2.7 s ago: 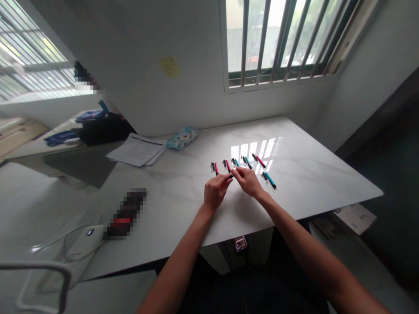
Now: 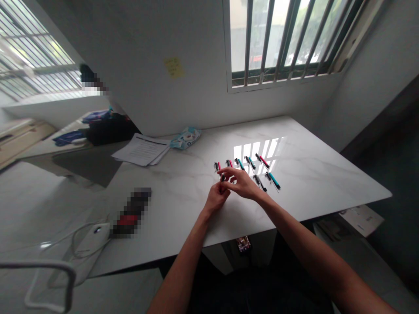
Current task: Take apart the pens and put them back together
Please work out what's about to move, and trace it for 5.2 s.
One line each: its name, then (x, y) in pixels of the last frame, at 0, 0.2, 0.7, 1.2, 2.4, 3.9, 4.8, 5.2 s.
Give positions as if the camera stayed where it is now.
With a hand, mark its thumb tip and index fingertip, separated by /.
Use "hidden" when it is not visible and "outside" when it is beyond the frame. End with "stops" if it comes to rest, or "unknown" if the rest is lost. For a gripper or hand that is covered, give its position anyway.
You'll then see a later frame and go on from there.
black pen grip section: (223, 179) (224, 179) (222, 178) (222, 179) (222, 178) (235, 183) (236, 187) (236, 187)
thin pen refill: hidden hidden hidden hidden (214, 175) (214, 172) (228, 174) (227, 179)
left hand: (230, 189)/(224, 193) (232, 189)/(225, 192) (230, 189)/(223, 192) (229, 189)/(223, 192) (223, 179)/(223, 186) (216, 178)/(220, 185) (228, 183)/(229, 188) (229, 181)/(227, 180)
right hand: (223, 184)/(217, 174) (224, 185)/(217, 174) (223, 184)/(216, 173) (221, 185)/(216, 173) (222, 183)/(222, 180) (238, 189)/(230, 173) (229, 172)/(227, 172) (228, 183)/(227, 184)

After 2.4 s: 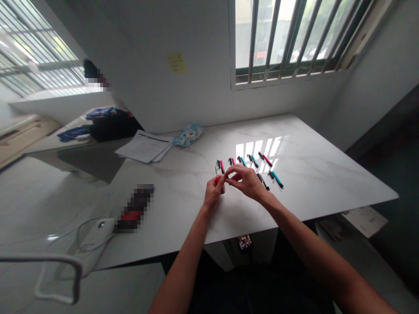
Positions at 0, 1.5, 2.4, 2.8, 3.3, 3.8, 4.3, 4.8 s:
red pen barrel: (221, 186) (220, 185) (226, 181) (219, 183) (213, 181) (227, 182) (230, 182) (231, 183)
black pen grip section: (225, 175) (238, 181) (239, 185) stops
thin pen refill: (217, 173) (216, 170) (230, 172) (229, 177) (229, 181) hidden hidden hidden
left hand: (225, 176)/(225, 184) (219, 176)/(222, 183) (230, 181)/(231, 185) (231, 179)/(229, 178) (225, 176)/(223, 177) (231, 186)/(231, 185) (235, 185)/(234, 187) (235, 185)/(236, 185)
right hand: (225, 180)/(225, 178) (240, 187)/(232, 171) (232, 170)/(230, 169) (231, 180)/(230, 181) (232, 187)/(230, 184) (243, 182)/(241, 179) stops

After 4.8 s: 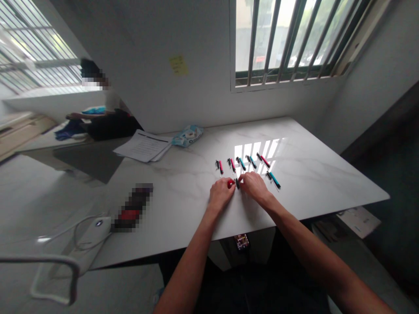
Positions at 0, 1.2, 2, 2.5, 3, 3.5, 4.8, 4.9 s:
red pen barrel: (230, 183) (237, 178) (243, 173) (242, 180) (240, 183) (239, 183) (238, 187) (238, 187)
left hand: (234, 185)/(235, 185) (237, 185)/(235, 182) (229, 180)/(228, 179) (235, 188)/(236, 188) (236, 187)/(239, 185) (236, 186)/(238, 184) (203, 171)/(205, 165) (203, 170)/(205, 165)
right hand: (243, 182)/(240, 182) (241, 172)/(240, 171) (250, 178)/(250, 178) (247, 186)/(245, 186) (244, 190)/(243, 189) (244, 189)/(241, 189) (218, 170)/(211, 157) (219, 169)/(211, 157)

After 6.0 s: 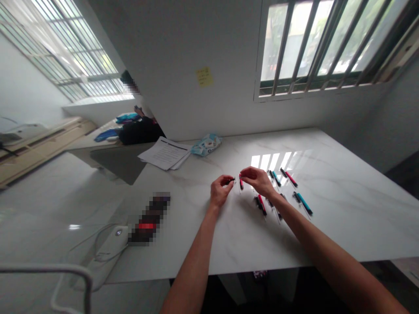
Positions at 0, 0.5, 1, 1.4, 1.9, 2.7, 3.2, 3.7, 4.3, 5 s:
red pen barrel: (241, 182) (241, 182) (241, 182) (241, 182) (241, 182) (241, 182) (241, 182) (241, 182) (242, 180) (229, 184)
black pen grip section: (228, 181) (235, 185) (235, 185) (235, 185) (235, 185) (238, 186) (238, 187) (229, 181) (226, 178) (225, 178)
left hand: (235, 181)/(233, 179) (239, 187)/(237, 184) (239, 187)/(238, 184) (239, 187)/(238, 185) (241, 187)/(238, 185) (243, 188)/(239, 183) (245, 189)/(241, 184) (231, 180)/(228, 176) stops
right hand: (241, 179)/(241, 175) (243, 185)/(242, 180) (243, 186)/(241, 181) (243, 185)/(242, 181) (243, 186)/(242, 182) (244, 185)/(244, 188) (244, 184)/(247, 192) (243, 186)/(240, 181) (242, 189)/(235, 170) (237, 181)/(236, 178)

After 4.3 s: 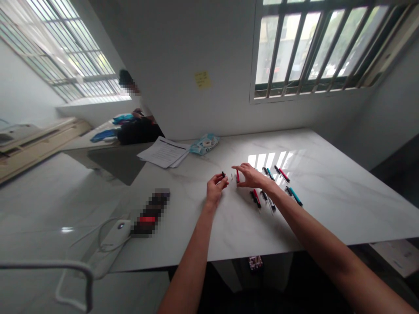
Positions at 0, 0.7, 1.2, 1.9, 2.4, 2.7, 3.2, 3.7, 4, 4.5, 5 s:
red pen barrel: (238, 176) (225, 180) (232, 183) (233, 184) (232, 185) (225, 179) (222, 179) (222, 178) (224, 180) (224, 179) (220, 177)
black pen grip section: (223, 174) (221, 174) (228, 179) (231, 181) (230, 182) (222, 176) (219, 175) (219, 175) (221, 176) (221, 176) (217, 174)
thin pen refill: hidden hidden (237, 182) (239, 181) (237, 184) (237, 180) (233, 175) (229, 170) (227, 166) (226, 165) (221, 163)
left hand: (229, 177)/(225, 175) (227, 177)/(224, 173) (235, 182)/(233, 177) (237, 184)/(236, 180) (238, 184)/(236, 180) (229, 177)/(226, 172) (227, 176)/(224, 172) (226, 176)/(223, 171) (228, 178)/(226, 173) (228, 177)/(225, 172) (223, 175)/(220, 171)
right hand: (238, 185)/(231, 167) (233, 178)/(232, 175) (236, 174)/(237, 174) (239, 177)/(239, 175) (238, 179)/(237, 178) (240, 172)/(240, 172) (236, 178)/(237, 173) (230, 168)/(234, 168) (227, 157)/(228, 159) (227, 162)/(226, 164) (233, 175)/(233, 174)

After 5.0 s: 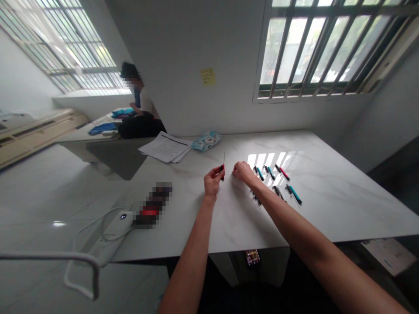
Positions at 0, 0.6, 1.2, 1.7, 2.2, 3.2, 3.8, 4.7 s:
red pen barrel: (223, 172) (232, 176) (235, 177) (235, 178) (235, 179) (228, 176) (228, 177) (231, 178)
black pen grip section: (219, 169) hidden hidden hidden (242, 177) (251, 169) (251, 170) (245, 176)
thin pen refill: (224, 159) (240, 167) (243, 170) (243, 171) (242, 172) (240, 173) (240, 172) (240, 177)
left hand: (226, 171)/(223, 166) (237, 178)/(235, 175) (239, 180)/(238, 177) (239, 180)/(238, 177) (242, 181)/(241, 179) (231, 177)/(232, 175) (232, 178)/(232, 175) (236, 180)/(237, 178)
right hand: (234, 172)/(235, 170) (252, 165)/(249, 164) (253, 164)/(254, 160) (251, 166)/(252, 162) (240, 180)/(239, 177) (249, 171)/(247, 168) (250, 172)/(246, 170) (244, 177)/(242, 174)

